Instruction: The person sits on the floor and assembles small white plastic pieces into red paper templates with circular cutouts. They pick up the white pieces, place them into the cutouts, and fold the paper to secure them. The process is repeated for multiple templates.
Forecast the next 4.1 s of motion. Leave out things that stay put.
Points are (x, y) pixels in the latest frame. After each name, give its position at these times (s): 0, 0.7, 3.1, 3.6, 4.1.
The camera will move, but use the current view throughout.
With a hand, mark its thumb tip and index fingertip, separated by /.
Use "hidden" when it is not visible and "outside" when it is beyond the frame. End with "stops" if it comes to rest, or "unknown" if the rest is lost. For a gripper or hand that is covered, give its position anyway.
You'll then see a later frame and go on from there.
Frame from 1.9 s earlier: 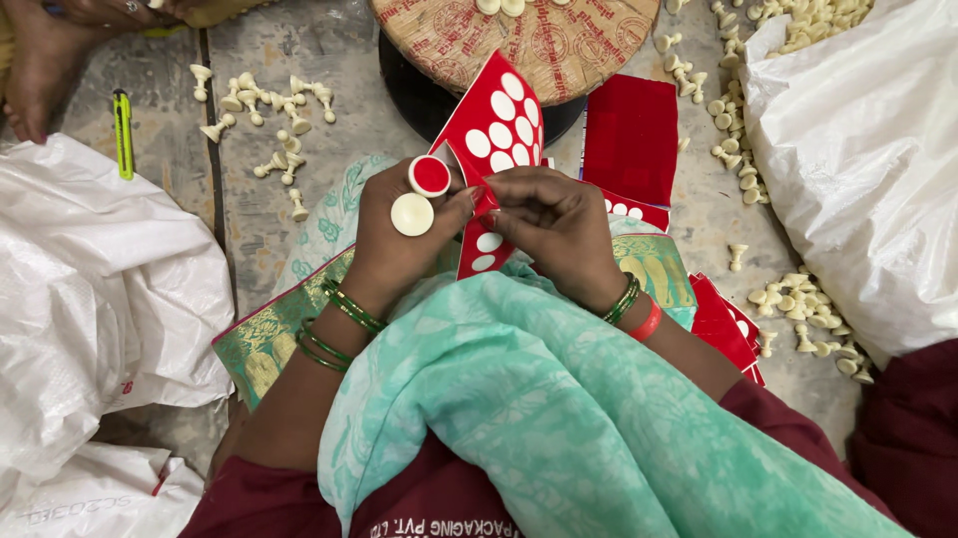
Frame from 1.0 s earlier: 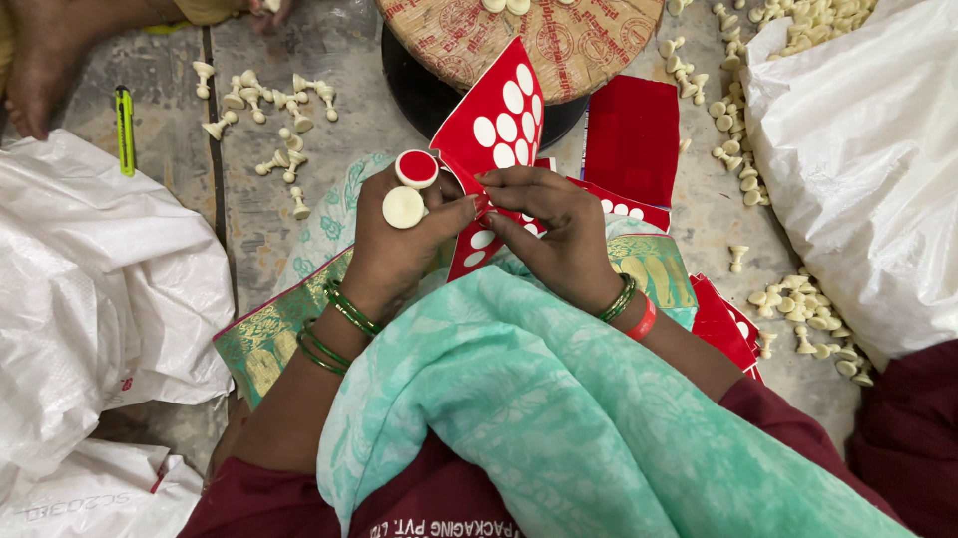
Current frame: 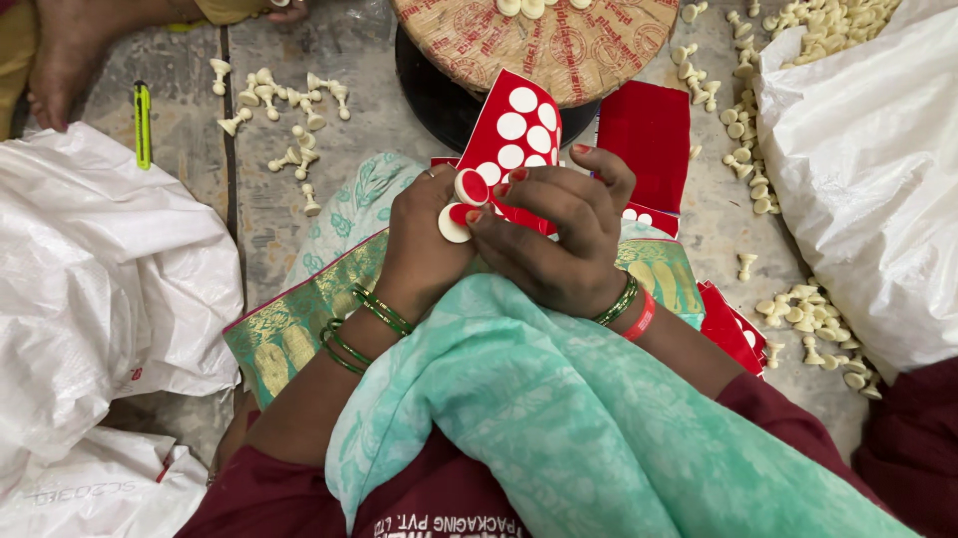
red felt sticker sheet: (512, 138) (513, 138) (564, 127) (516, 144) (511, 162)
right hand: (470, 223)/(481, 228) (473, 239)/(470, 229) (664, 75)/(649, 92) (586, 113)/(585, 133) outside

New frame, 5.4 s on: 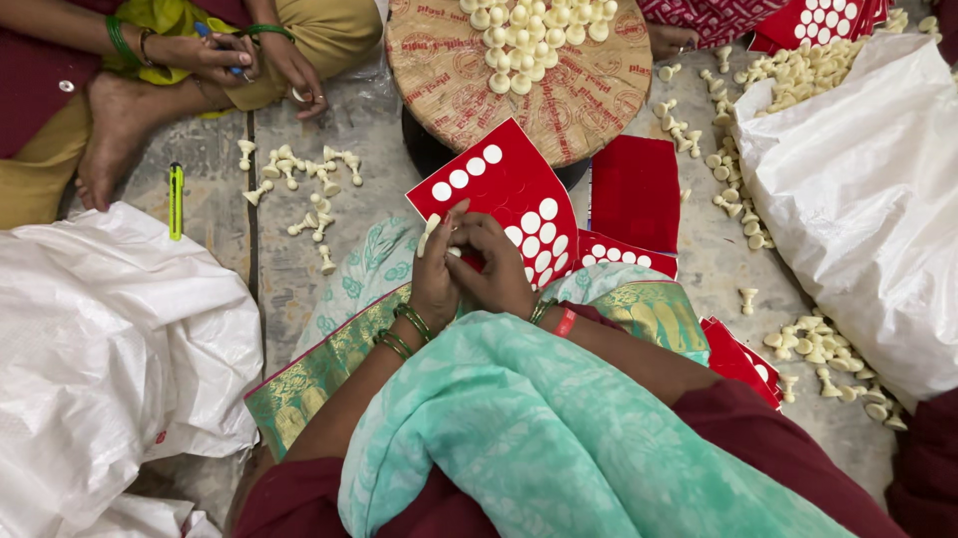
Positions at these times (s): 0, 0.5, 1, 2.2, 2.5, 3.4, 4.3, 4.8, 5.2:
red felt sticker sheet: (506, 197) (506, 209) (513, 217) (516, 262) (527, 270) (532, 225) (533, 220) (560, 218) (552, 245)
pair of white chess pieces: (433, 235) (438, 247) (421, 241) (442, 260) (456, 268) (463, 249) (453, 250) (468, 262) (445, 254)
left hand: (444, 219)/(469, 202) (468, 234)/(484, 246) (468, 236)/(446, 252) (488, 247)/(463, 261) (497, 257)/(471, 265) (498, 250)/(486, 245) (490, 260)/(476, 252) (502, 263)/(487, 256) (499, 257)/(462, 267)
right hand: (449, 261)/(448, 243) (538, 187)/(564, 155) (555, 179)/(569, 166) (506, 254)/(505, 227) (515, 246)/(509, 237) (481, 269)/(481, 275) (488, 295)/(477, 275) (506, 241)/(505, 220) (584, 190)/(607, 162)

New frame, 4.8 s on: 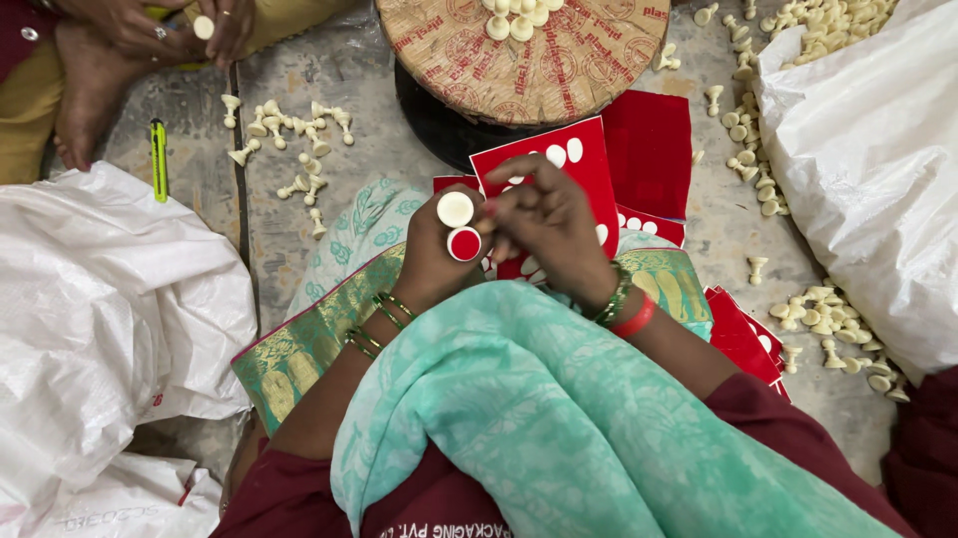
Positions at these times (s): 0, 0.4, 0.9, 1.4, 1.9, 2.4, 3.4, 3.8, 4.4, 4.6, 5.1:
red felt sticker sheet: (557, 179) (547, 209) (546, 202) (500, 214) (512, 235) (515, 184) (511, 174) (543, 178) (544, 183) (529, 208) (569, 170)
pair of white chess pieces: (460, 226) (433, 217) (464, 239) (436, 219) (457, 225) (477, 223) (478, 227) (493, 248) (483, 246) (438, 240) hidden
left hand: (495, 227)/(479, 219) (490, 221)/(451, 232) (500, 222)/(470, 229) (489, 212)/(456, 228) (497, 216)/(482, 208) (500, 219)/(489, 203) (502, 234)/(494, 204) (519, 253)/(499, 219) (510, 251)/(491, 228) (481, 227)/(441, 242) outside
right hand: (497, 204)/(497, 181) (584, 148)/(609, 117) (579, 128)/(623, 97) (503, 227)/(508, 182) (521, 213)/(509, 201) (516, 206)/(529, 199) (481, 228)/(488, 224) (499, 227)/(481, 203) (498, 279)/(496, 216) (569, 153)/(602, 107) (621, 140)/(630, 127)

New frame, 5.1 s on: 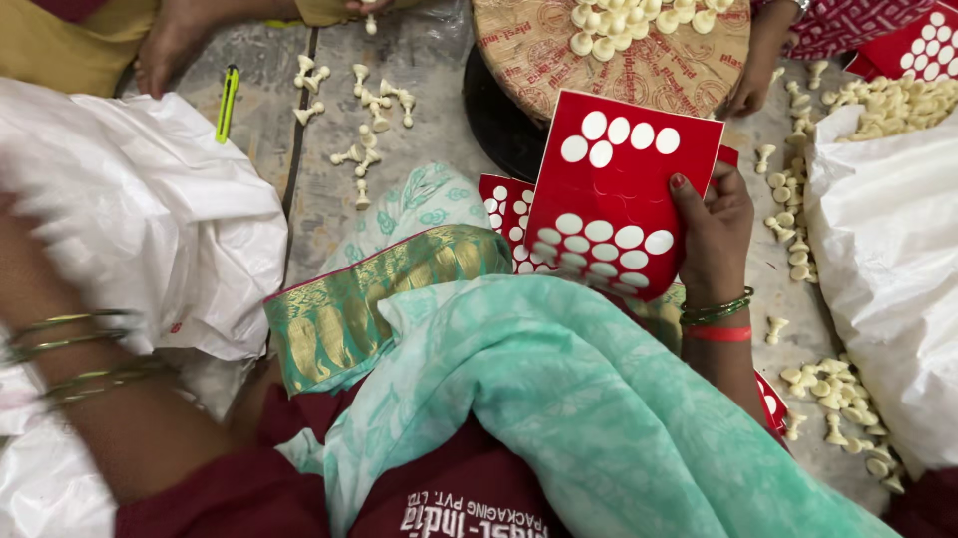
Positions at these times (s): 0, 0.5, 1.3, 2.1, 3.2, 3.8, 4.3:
red felt sticker sheet: (618, 194) (606, 182) (529, 204) (523, 149) (554, 187) (480, 226) (470, 266)
pair of white chess pieces: hidden hidden (612, 45) (518, 163) (380, 198) (397, 240) (412, 250)
left hand: (59, 155)/outside (105, 192)/outside (508, 198)/(446, 130) (512, 201)/(515, 178) (431, 186)/(433, 175) (447, 248)/(422, 251) (454, 252)/(430, 263)
right hand: (677, 176)/(688, 165) (671, 167)/(683, 156) (611, 47)/(609, 17) (535, 178)/(534, 158) (602, 177)/(598, 162) (501, 178)/(514, 139) (467, 265)/(466, 240)

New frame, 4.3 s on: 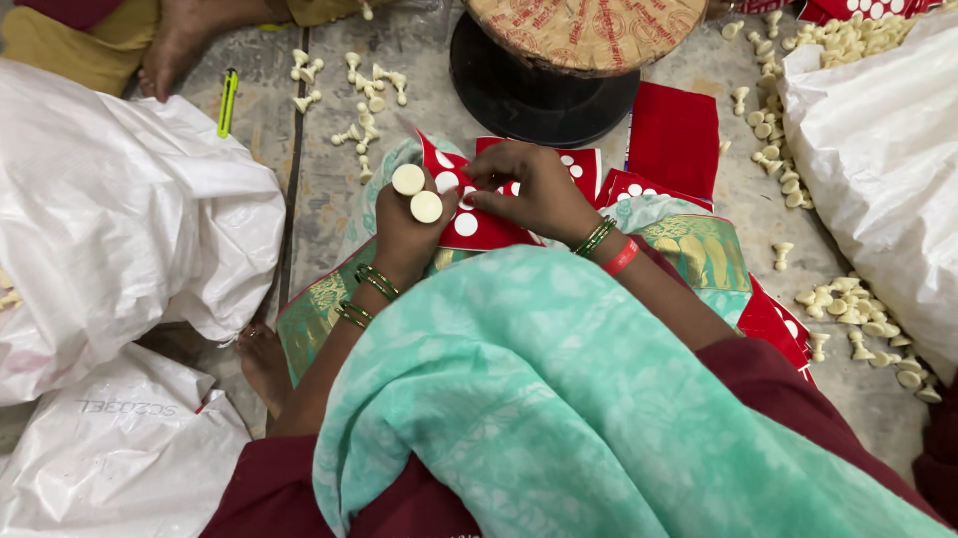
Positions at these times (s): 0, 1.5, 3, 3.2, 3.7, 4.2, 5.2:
red felt sticker sheet: (476, 202) (468, 176) (470, 170) (475, 154) (492, 181) (477, 182) (460, 205)
pair of white chess pieces: (418, 193) (449, 193) (454, 199) (455, 205) (433, 212) (407, 177) (409, 188)
left hand: (459, 191)/(436, 205) (471, 193)/(464, 185) (475, 197)/(462, 190) (474, 204)/(466, 192) (469, 209)/(450, 211) (447, 183)/(425, 190) (451, 183)/(437, 186)
right hand: (473, 198)/(470, 174) (446, 188)/(451, 175) (463, 188)/(457, 180) (448, 193)/(444, 174) (518, 103)/(525, 92) (481, 121)/(494, 102) (469, 177)/(464, 173)

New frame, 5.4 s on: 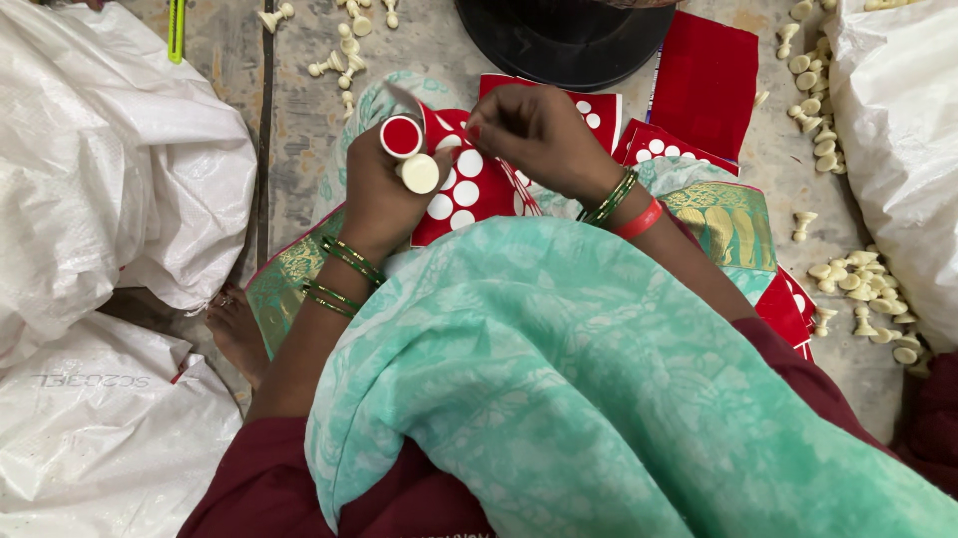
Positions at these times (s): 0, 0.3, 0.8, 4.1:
red felt sticker sheet: (464, 172) (462, 148) (458, 127) (426, 123)
left hand: (452, 150)/(429, 155) (446, 145)/(426, 142) (452, 147)/(444, 136) (431, 138)/(417, 104)
right hand: (481, 128)/(476, 128) (489, 109)/(495, 101) (433, 161)/(447, 170) outside

